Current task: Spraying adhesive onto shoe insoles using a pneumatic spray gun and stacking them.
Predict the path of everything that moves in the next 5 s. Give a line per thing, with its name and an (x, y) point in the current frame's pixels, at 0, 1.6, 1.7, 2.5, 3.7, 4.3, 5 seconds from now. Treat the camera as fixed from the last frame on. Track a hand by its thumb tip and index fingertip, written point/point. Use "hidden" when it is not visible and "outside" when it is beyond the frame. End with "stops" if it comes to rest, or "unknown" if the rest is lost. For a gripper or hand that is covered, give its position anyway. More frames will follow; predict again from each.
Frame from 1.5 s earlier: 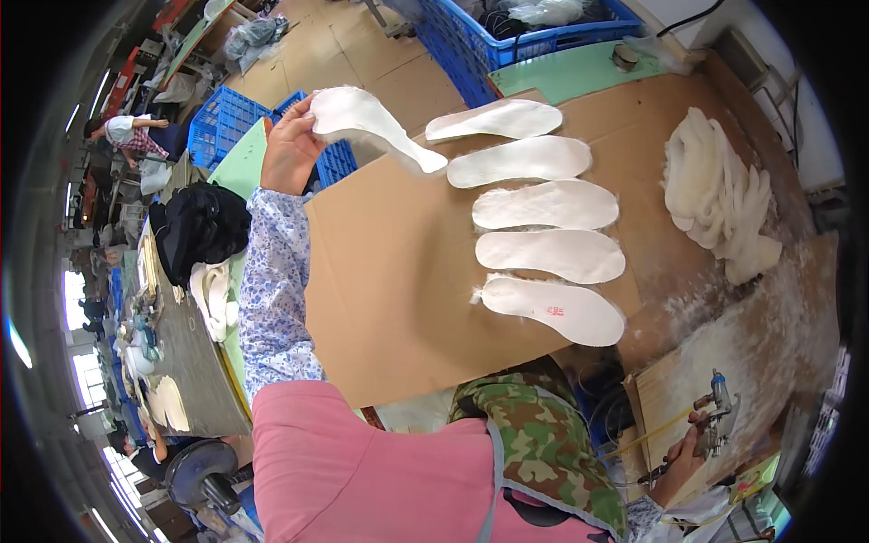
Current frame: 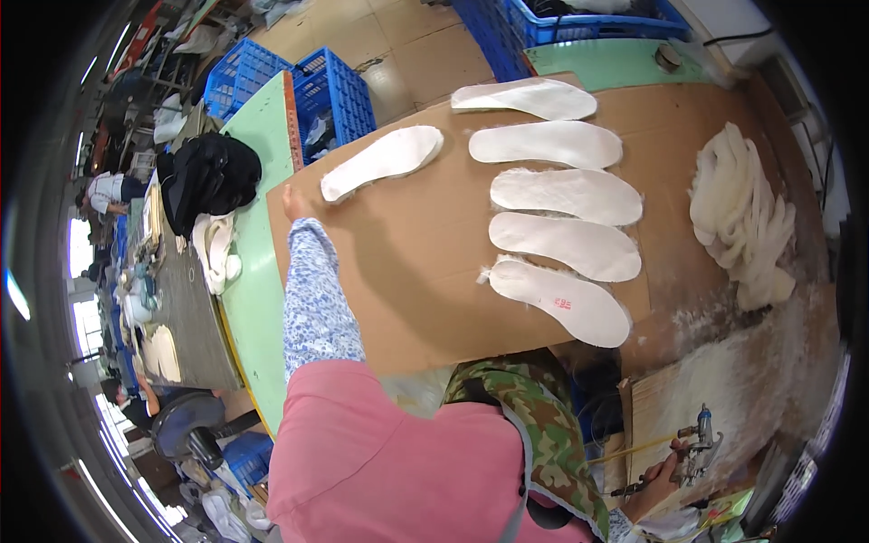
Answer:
metal spray gun with blue nozzle: (702, 447) (661, 507) (659, 507) (652, 519) (680, 488) (682, 435) (684, 457)
white fleece insole: hidden (789, 292) (788, 290) (782, 467) (702, 418) stops
left hand: (309, 184)/(309, 182) (754, 261)/(766, 268) (754, 266)/(766, 272) (804, 409)/(819, 420) (674, 366)/(692, 361) (674, 365)/(692, 361) (675, 369)/(695, 368)
right hand: (673, 457)/(684, 446) (645, 506)/(655, 499) (644, 508)/(653, 501) (640, 513)/(647, 509) (667, 486)/(671, 486) (666, 447)/(673, 444) (669, 460)/(673, 459)

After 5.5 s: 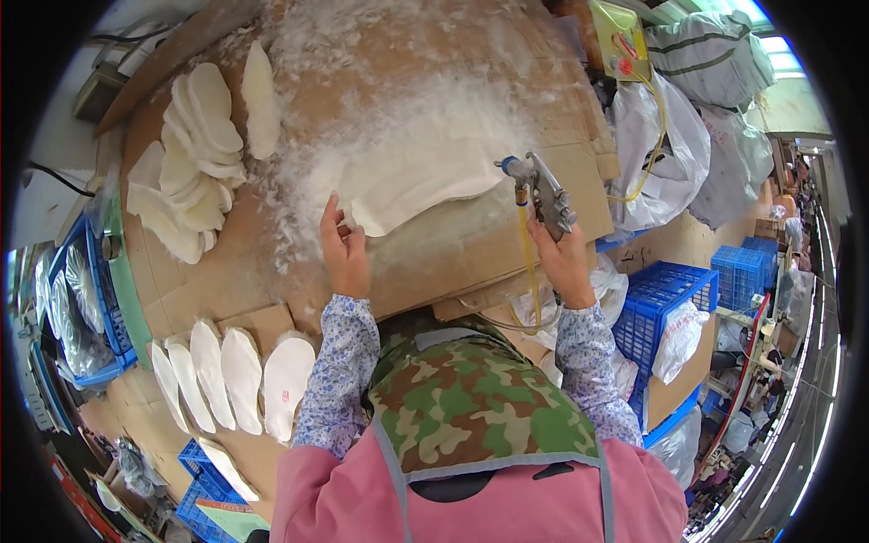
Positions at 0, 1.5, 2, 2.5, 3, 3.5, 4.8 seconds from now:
metal spray gun with blue nozzle: (545, 190) (517, 210) (436, 253) (442, 261) (493, 241) (590, 261) (619, 246)
white fleece insole: (424, 183) (209, 487) (228, 497) (269, 441) (250, 466) stops
white fleece insole: (259, 100) (259, 100) (259, 100) (259, 100) (259, 100) (255, 91) (520, 116)
left hand: (358, 234)/(332, 196) (214, 534)/(188, 515) (244, 541)/(228, 534) (287, 499)/(289, 497) (185, 368)/(169, 353) (268, 138)/(269, 126) (406, 88)/(424, 7)
right hand: (531, 222)/(536, 209) (528, 262)/(516, 230) (455, 300)/(442, 269) (460, 308)/(447, 278) (491, 280)/(487, 251) (574, 295)/(578, 271) (603, 277)/(598, 263)

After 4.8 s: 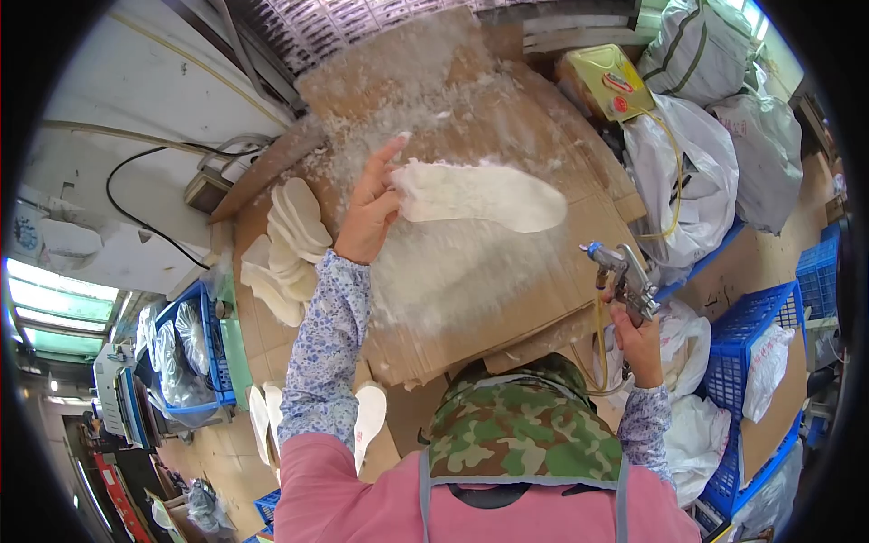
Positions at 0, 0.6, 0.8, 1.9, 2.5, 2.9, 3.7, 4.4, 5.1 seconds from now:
metal spray gun with blue nozzle: (625, 276) (574, 261) (570, 268) (571, 295) (557, 252) (578, 229) (507, 289) (508, 288) (560, 243)
white fleece insole: (478, 194) (467, 230) (453, 223) (489, 250) (489, 258) stops
left hand: (400, 197)/(401, 141) (420, 175)/(436, 169) (428, 179)/(431, 179) (441, 298)/(436, 285) (447, 302)/(432, 281) (444, 304)/(429, 284) (445, 308)/(427, 290) stops
right hand: (615, 308)/(609, 296) (570, 309)/(566, 281) (569, 314)/(565, 292) (570, 324)/(564, 311) (556, 281)/(559, 271) (575, 258)/(578, 248) (518, 313)/(518, 300) (516, 312)/(516, 299) (554, 272)/(557, 264)

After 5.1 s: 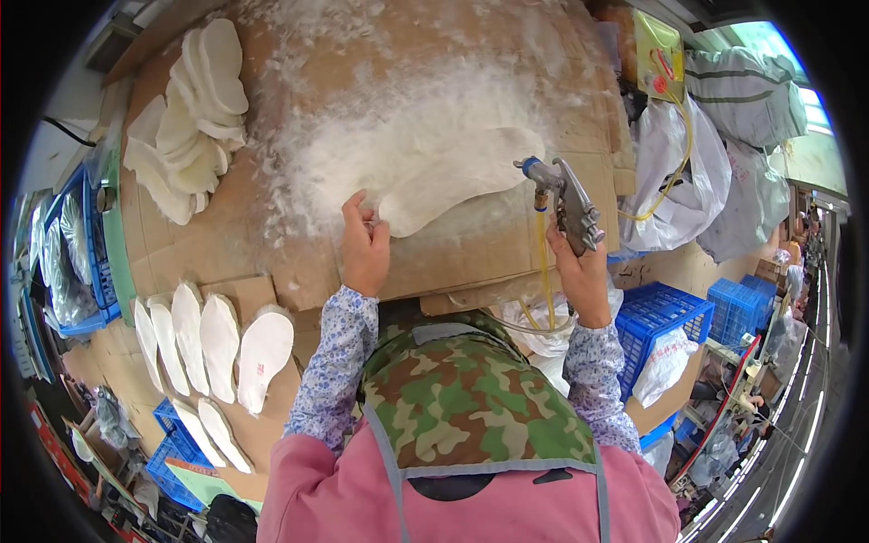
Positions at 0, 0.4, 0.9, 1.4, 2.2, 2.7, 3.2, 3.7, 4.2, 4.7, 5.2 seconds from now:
metal spray gun with blue nozzle: (568, 200) (550, 222) (640, 209) (529, 192) (444, 273) (492, 254) (512, 251) (560, 280) (595, 287) (563, 288) (574, 247)
white fleece insole: (459, 174) (459, 172) (431, 136) (241, 454) (247, 434) stops
white fleece insole: hidden hidden hidden hidden hidden hidden (198, 82) (225, 65) (353, 13) (488, 197) (460, 191)
left hand: (381, 223)/(363, 194) (383, 220)/(354, 178) (355, 213)/(292, 128) (223, 512)/(183, 488) (282, 478)/(283, 477) (276, 438)/(277, 431) (223, 215)/(221, 195) (235, 97)/(238, 92) (301, 3)/outside (378, 231)/(404, 229) (379, 220)/(367, 194)
right hand: (550, 231)/(554, 220) (541, 256)/(546, 244) (617, 239)/(616, 214) (533, 243)/(522, 215) (454, 317)/(445, 284) (494, 293)/(488, 261) (506, 288)/(498, 266) (538, 311)/(541, 288) (573, 316)/(571, 300) (548, 319)/(552, 297) (551, 281)/(556, 266)

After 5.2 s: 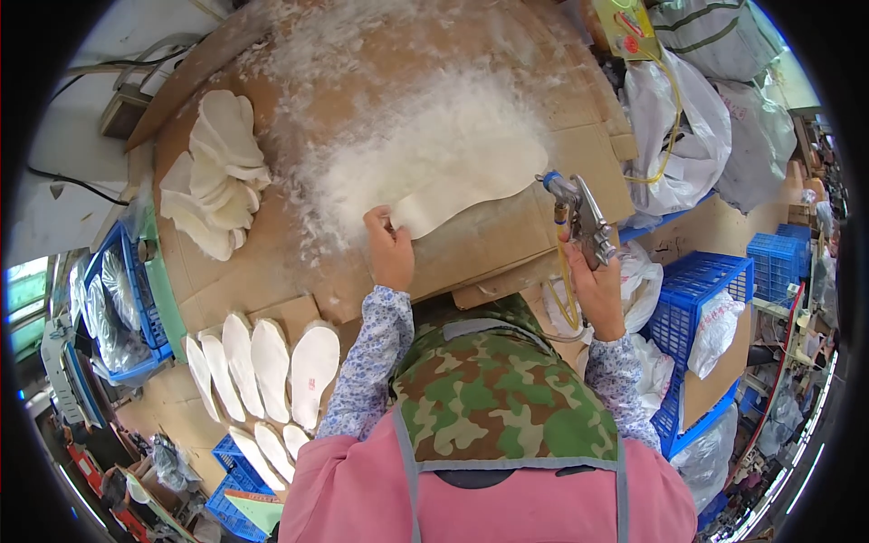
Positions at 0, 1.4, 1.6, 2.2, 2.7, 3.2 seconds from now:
metal spray gun with blue nozzle: (581, 213) (546, 219) (503, 238) (491, 240) (570, 195) (622, 180)
white fleece insole: (464, 183) (462, 184) (458, 186) (454, 185) (469, 184) (422, 192)
left hand: (403, 227)/(387, 206) (401, 235)/(382, 215) (404, 234)/(379, 212) (403, 233)/(378, 210) (406, 233)/(386, 210) (361, 231)/(358, 195)
right hand: (567, 250)/(569, 235) (542, 252)/(548, 243) (508, 270)/(512, 251) (499, 270)/(500, 252) (564, 228)/(566, 218) (611, 213)/(610, 191)

